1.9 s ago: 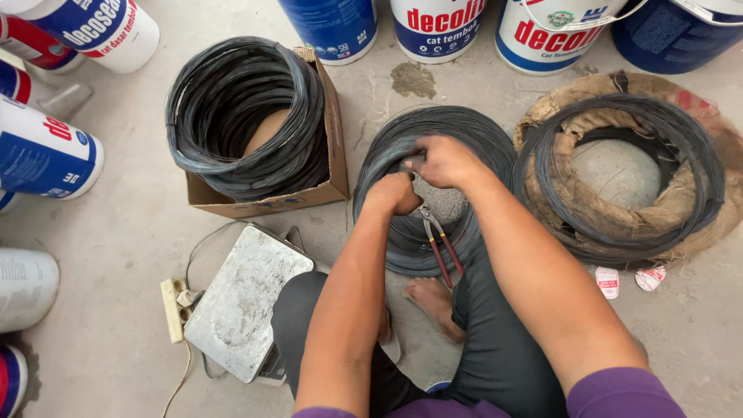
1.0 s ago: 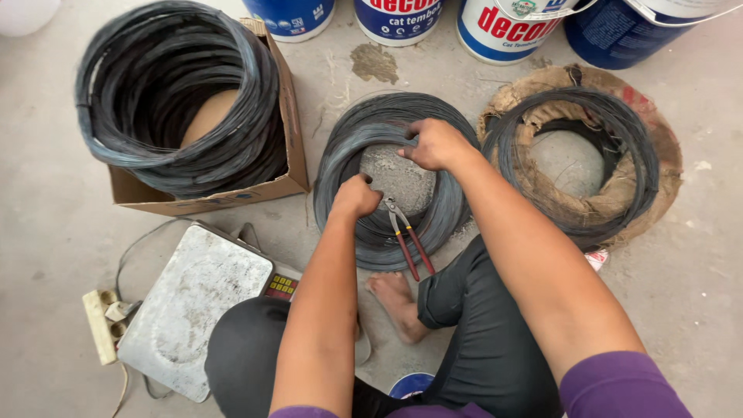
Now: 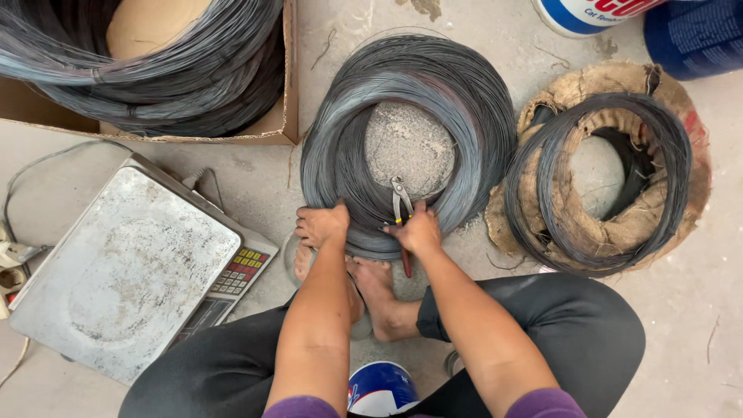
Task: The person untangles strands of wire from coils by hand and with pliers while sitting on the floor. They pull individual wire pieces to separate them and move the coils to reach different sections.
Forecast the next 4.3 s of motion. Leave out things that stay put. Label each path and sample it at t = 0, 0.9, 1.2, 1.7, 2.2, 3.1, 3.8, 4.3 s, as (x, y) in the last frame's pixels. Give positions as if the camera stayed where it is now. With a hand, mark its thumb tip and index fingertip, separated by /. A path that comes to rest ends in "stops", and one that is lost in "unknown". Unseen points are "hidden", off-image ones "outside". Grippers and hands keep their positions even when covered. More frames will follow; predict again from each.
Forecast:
bundle of gray wire loops: (390, 166) (394, 167) (393, 171) (393, 177) (401, 178) (424, 152) (442, 158) (429, 122)
red-handled pliers: (403, 218) (398, 208) (414, 215) (387, 224) (383, 215) (389, 221) (423, 253) (434, 232)
left hand: (343, 201)/(308, 214) (319, 204)/(308, 208) (326, 203)/(315, 202) (324, 191)/(308, 190) (349, 178)/(330, 171) (392, 149)/(390, 158) (408, 126)/(384, 131) (409, 130)/(396, 138)
right hand: (386, 230)/(414, 209) (393, 212)/(403, 190) (409, 234)/(423, 213) (386, 243)/(390, 222) (383, 235)/(384, 216) (373, 246)/(392, 224) (373, 272)/(374, 240) (424, 227)/(441, 215)

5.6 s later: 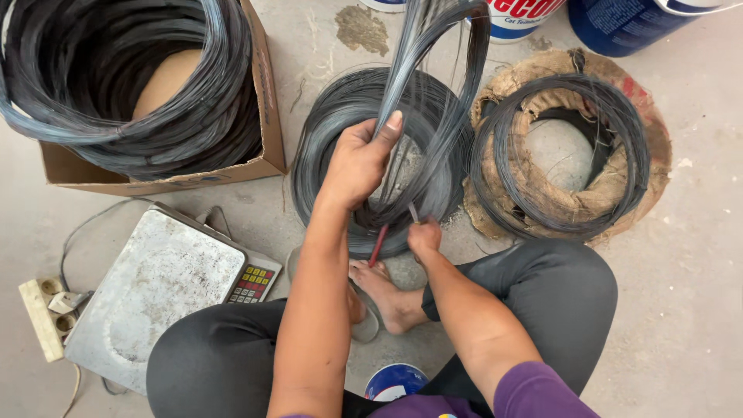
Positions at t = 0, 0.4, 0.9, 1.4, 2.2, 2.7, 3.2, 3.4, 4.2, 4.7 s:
bundle of gray wire loops: (424, 110) (420, 114) (458, 108) (420, 139) (374, 175) (373, 173) (374, 171) (370, 161) (382, 154) (390, 148)
red-handled pliers: (392, 230) (409, 222) (427, 236) (414, 249) stops
left hand: (400, 117)/(394, 150) (389, 116)/(384, 148) (459, 129)/(448, 157) (401, 143)/(387, 174) (339, 219)/(316, 228) (337, 221)/(322, 227) (333, 202)/(318, 218) (316, 193)/(313, 208) (326, 182)/(322, 185) (331, 161)/(327, 164)
right hand: (414, 227)/(417, 224) (427, 228)/(433, 224) (432, 219)/(441, 231) (395, 211)/(398, 214) (420, 193)/(434, 203) (427, 204)/(439, 206) (470, 198)/(459, 198) (437, 195)/(439, 197) (448, 188)/(444, 198) (441, 200)/(435, 213)

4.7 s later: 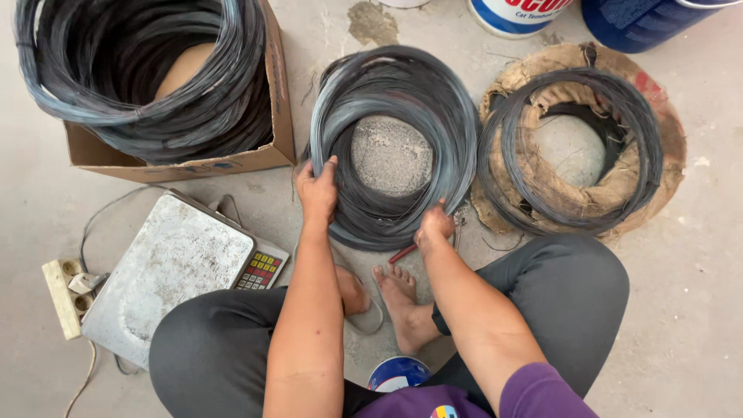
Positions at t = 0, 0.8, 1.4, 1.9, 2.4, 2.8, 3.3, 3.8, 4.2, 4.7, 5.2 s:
bundle of gray wire loops: (394, 144) (423, 124) (403, 141) (412, 142) (425, 165) (392, 167) (384, 139) (362, 159) (362, 163) (376, 171) (376, 175)
left hand: (335, 155)/(331, 159) (381, 131)/(388, 135) (348, 153)/(339, 166) (360, 129)/(358, 137) (402, 134)/(391, 156) (338, 159)/(310, 166) (310, 152)/(312, 167) (293, 160)/(291, 178) (291, 175)/(291, 195) (318, 183)/(313, 204) (323, 195)/(313, 212)
right hand: (444, 197)/(439, 210) (411, 192)/(410, 202) (444, 188)/(449, 208) (436, 195)/(454, 214) (437, 204)/(453, 219) (447, 193)/(456, 203) (440, 171)/(453, 174) (416, 185)/(437, 187) (421, 183)/(429, 180) (438, 178)/(443, 180) (425, 189)/(449, 185)

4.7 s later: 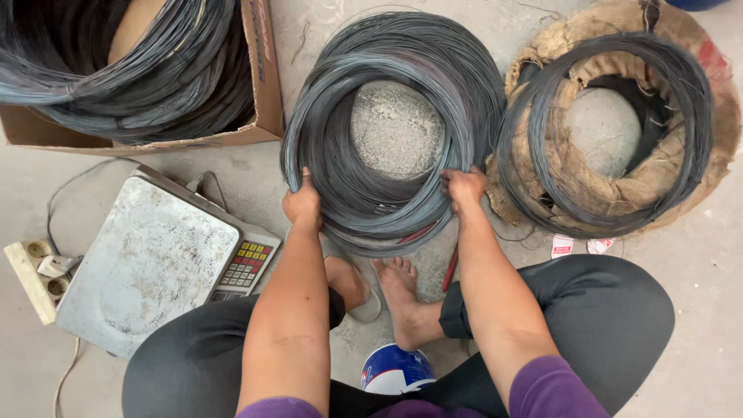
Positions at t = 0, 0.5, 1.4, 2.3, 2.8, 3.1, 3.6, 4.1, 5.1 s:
bundle of gray wire loops: (378, 154) (377, 156) (384, 155) (403, 164) (408, 156) (412, 171) (402, 143) (401, 146) (431, 135)
left hand: (310, 168)/(304, 189) (316, 180)/(305, 197) (328, 189)/(301, 189) (394, 203)/(395, 210) (409, 200)/(370, 202) (353, 45)/(388, 92) (465, 72)/(428, 79) (412, 88)/(403, 91) (419, 46)/(402, 65)
right hand: (449, 165)/(455, 167) (433, 173)/(459, 170) (463, 162)/(464, 164) (395, 161)/(418, 195) (389, 137)/(417, 165) (380, 190)/(400, 173) (374, 224)/(384, 216) (387, 186)/(397, 160) (458, 163)/(468, 181)

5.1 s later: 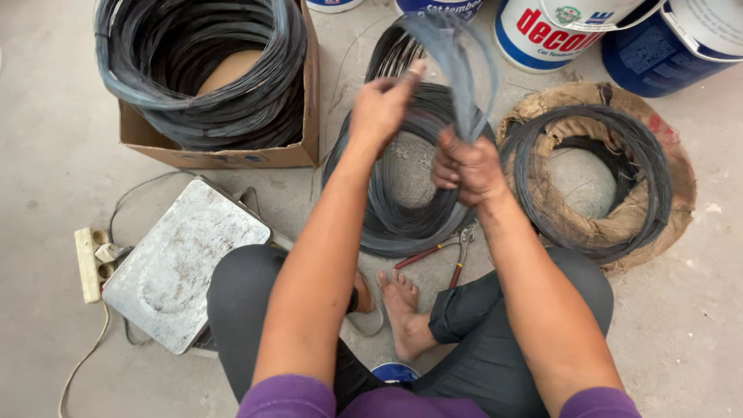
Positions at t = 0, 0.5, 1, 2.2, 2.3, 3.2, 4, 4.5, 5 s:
bundle of gray wire loops: (427, 122) (426, 139) (403, 177) (385, 184) (387, 184) (395, 177) (367, 152) (411, 117) (420, 135)
left hand: (420, 63)/(413, 87) (377, 193)/(373, 203) (338, 202)/(328, 216) (351, 204)/(347, 204) (352, 203)/(350, 204) (358, 225)/(360, 227) (355, 213)/(351, 225) (343, 206)/(339, 211) (320, 191)/(326, 198)
right hand: (443, 136)/(450, 152) (480, 155)/(495, 170) (456, 185)/(467, 191) (405, 211)/(417, 194) (371, 243)/(375, 217) (372, 237)/(379, 224) (359, 188)/(370, 192) (419, 117)/(431, 125) (436, 154)/(450, 151)

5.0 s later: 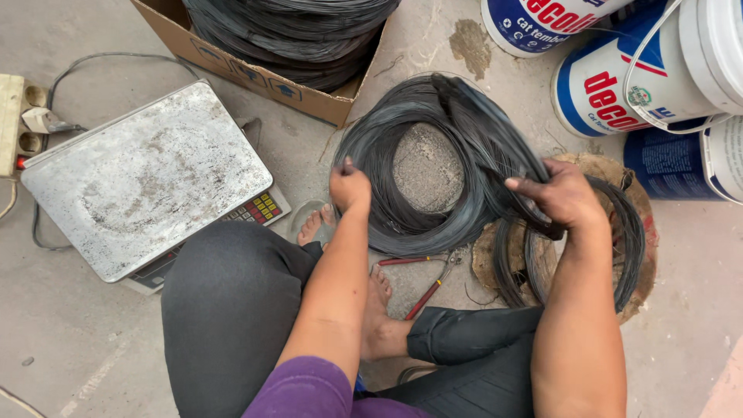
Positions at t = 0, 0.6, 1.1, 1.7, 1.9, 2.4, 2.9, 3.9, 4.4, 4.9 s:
bundle of gray wire loops: (502, 157) (504, 146) (493, 166) (536, 166) (617, 138) (530, 123) (542, 118) (529, 103) (536, 140) (511, 188)
left hand: (347, 160)/(347, 169) (449, 127)/(449, 77) (473, 190)/(479, 180) (495, 241)/(480, 225) (523, 89)/(545, 123) (593, 73)/(578, 83) (614, 92)/(585, 115) (570, 88)/(540, 106) (567, 176)/(532, 182) (585, 128)/(519, 135)
right hand: (510, 184)/(524, 186) (518, 161)/(528, 172) (506, 206)/(560, 174) (646, 130)/(606, 155) (634, 125)/(604, 166) (422, 210)/(433, 216) (433, 207)/(440, 220) (442, 277)/(439, 272) (596, 105)/(563, 102) (526, 173)/(524, 182)

